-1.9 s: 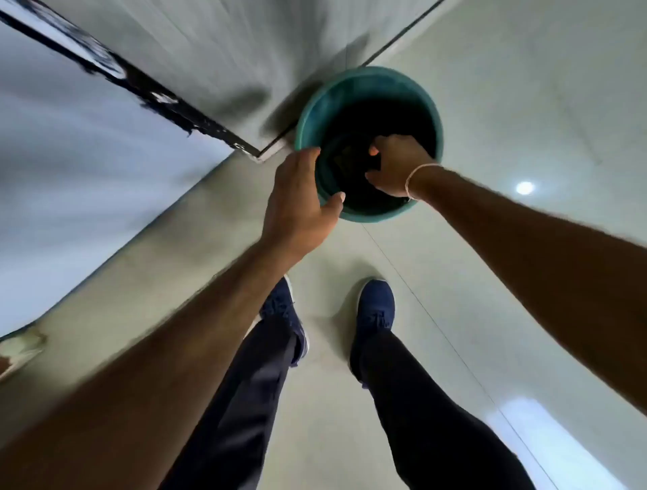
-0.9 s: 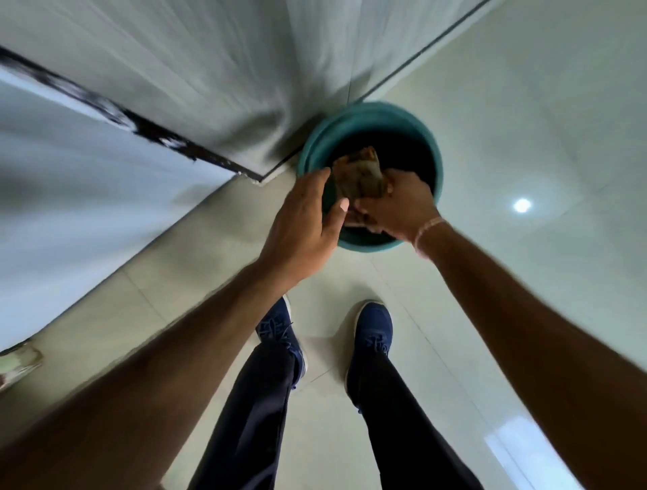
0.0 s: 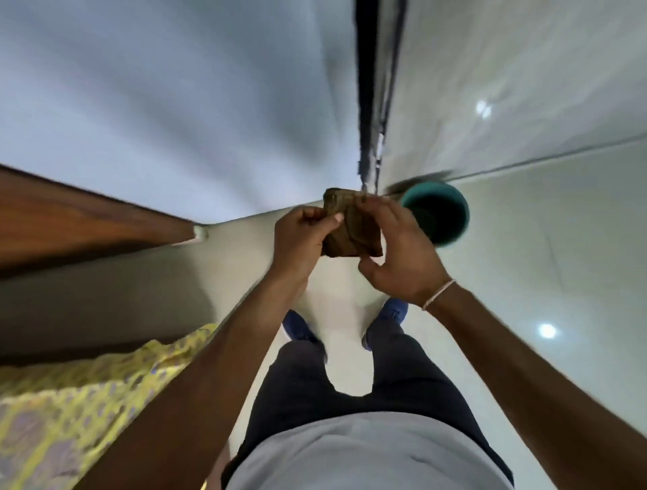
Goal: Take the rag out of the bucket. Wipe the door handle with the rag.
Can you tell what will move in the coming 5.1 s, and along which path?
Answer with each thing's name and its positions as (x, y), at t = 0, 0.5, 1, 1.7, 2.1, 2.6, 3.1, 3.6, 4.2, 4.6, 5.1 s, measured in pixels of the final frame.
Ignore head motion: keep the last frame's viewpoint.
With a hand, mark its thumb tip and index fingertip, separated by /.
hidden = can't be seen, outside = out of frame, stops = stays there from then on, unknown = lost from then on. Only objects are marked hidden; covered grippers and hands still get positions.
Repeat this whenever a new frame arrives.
brown rag: (351, 223) (6, 313) outside outside outside outside outside outside outside outside outside
left hand: (342, 216)/(334, 218) outside/(48, 275) outside outside outside outside outside outside outside outside outside
right hand: (363, 257)/(362, 206) (84, 312)/(60, 268) outside outside outside outside outside outside outside outside outside

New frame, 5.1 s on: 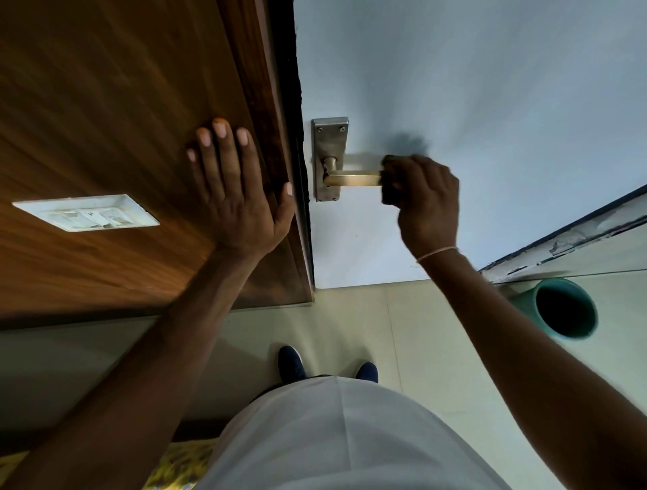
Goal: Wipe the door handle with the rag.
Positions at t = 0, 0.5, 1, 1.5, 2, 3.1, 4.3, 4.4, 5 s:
brown rag: (394, 180) (348, 212) (330, 187) (346, 188) (348, 187) (379, 179) (359, 173) (329, 177) (345, 175)
right hand: (392, 182)/(394, 159) (364, 219)/(347, 200) (324, 198)/(327, 179) (336, 203)/(344, 176) (341, 202)/(347, 176) (376, 179)/(371, 168) (373, 175)/(365, 159) (341, 175)/(329, 161) (364, 177)/(350, 164)

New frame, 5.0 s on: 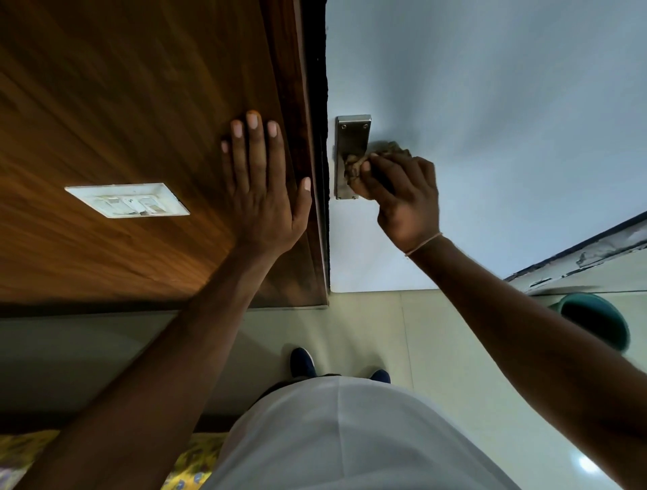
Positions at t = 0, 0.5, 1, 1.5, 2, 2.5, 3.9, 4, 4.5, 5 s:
brown rag: (366, 172) (359, 170) (366, 170) (387, 173) (373, 177) (363, 177) (409, 179) (412, 184) (377, 191) (377, 187)
right hand: (384, 174)/(371, 160) (360, 173)/(365, 166) (376, 173)/(367, 173) (404, 173)/(390, 166) (390, 173)/(381, 165) (371, 173)/(372, 160) (418, 184)/(421, 162) (415, 190)/(424, 168) (380, 194)/(374, 184) (376, 193)/(371, 173)

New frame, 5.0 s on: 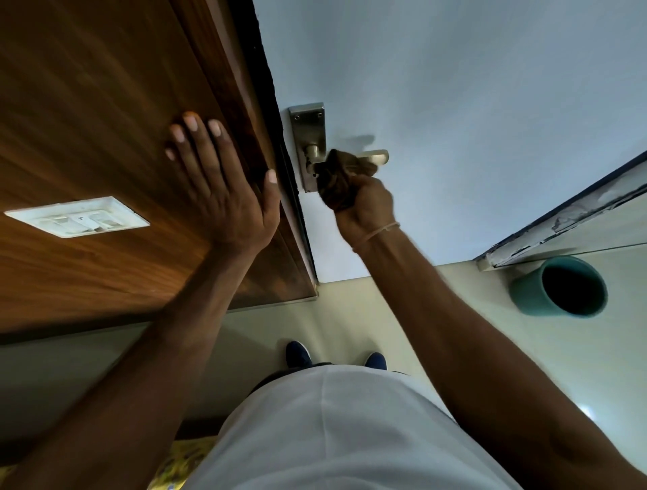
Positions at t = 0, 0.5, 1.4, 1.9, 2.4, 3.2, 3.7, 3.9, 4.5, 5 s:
brown rag: (342, 177) (374, 174) (302, 162) (308, 169) (318, 165) (316, 163) (367, 164) (417, 176) (367, 178) (359, 164)
right hand: (341, 183)/(335, 163) (387, 173)/(387, 157) (306, 167)/(295, 160) (316, 163)/(324, 144) (328, 162)/(328, 139) (316, 164)/(340, 154) (364, 168)/(377, 153) (409, 173)/(422, 178) (373, 192)/(360, 169) (358, 173)/(359, 159)

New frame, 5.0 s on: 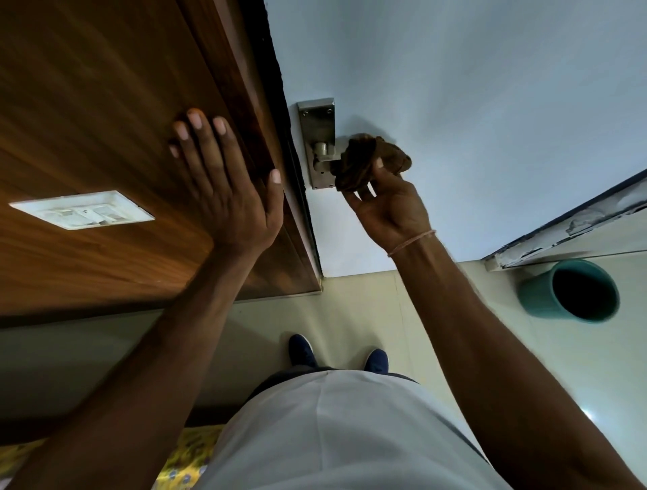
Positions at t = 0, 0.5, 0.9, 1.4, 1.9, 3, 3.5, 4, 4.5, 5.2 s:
brown rag: (368, 163) (358, 161) (385, 163) (375, 164) (309, 169) (355, 171) (321, 179) (388, 175) (312, 187) (408, 190)
left hand: (264, 164)/(204, 127) (262, 166)/(206, 127) (264, 164)/(205, 127) (261, 166)/(204, 128) (261, 165)/(206, 128) (264, 164)/(205, 126) (264, 165)/(205, 125) (266, 173)/(208, 131) (265, 179)/(211, 136) (344, 216)/(313, 170)
right hand: (366, 172)/(369, 157) (354, 175)/(352, 152) (378, 169)/(380, 145) (384, 153)/(381, 137) (316, 159)/(312, 160) (361, 157)/(358, 170) (339, 165)/(327, 172) (390, 183)/(395, 165) (314, 175)/(325, 166) (412, 190)/(419, 181)

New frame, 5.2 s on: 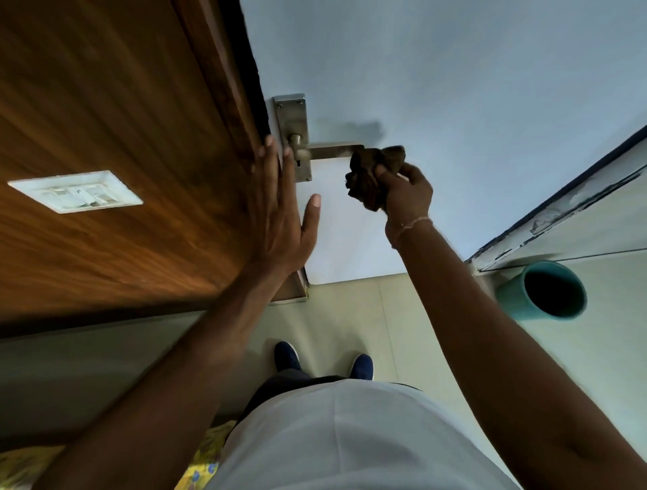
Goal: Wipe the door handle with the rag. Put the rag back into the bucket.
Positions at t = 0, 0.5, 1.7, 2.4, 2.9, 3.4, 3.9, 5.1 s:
brown rag: (372, 175) (420, 220) outside outside outside outside outside (555, 286)
left hand: (313, 191)/(286, 151) (399, 192)/(397, 208) outside outside outside outside outside (551, 289)/(543, 278)
right hand: (375, 174)/(382, 168) (455, 190)/(416, 202) outside outside outside outside outside (554, 291)/(557, 289)

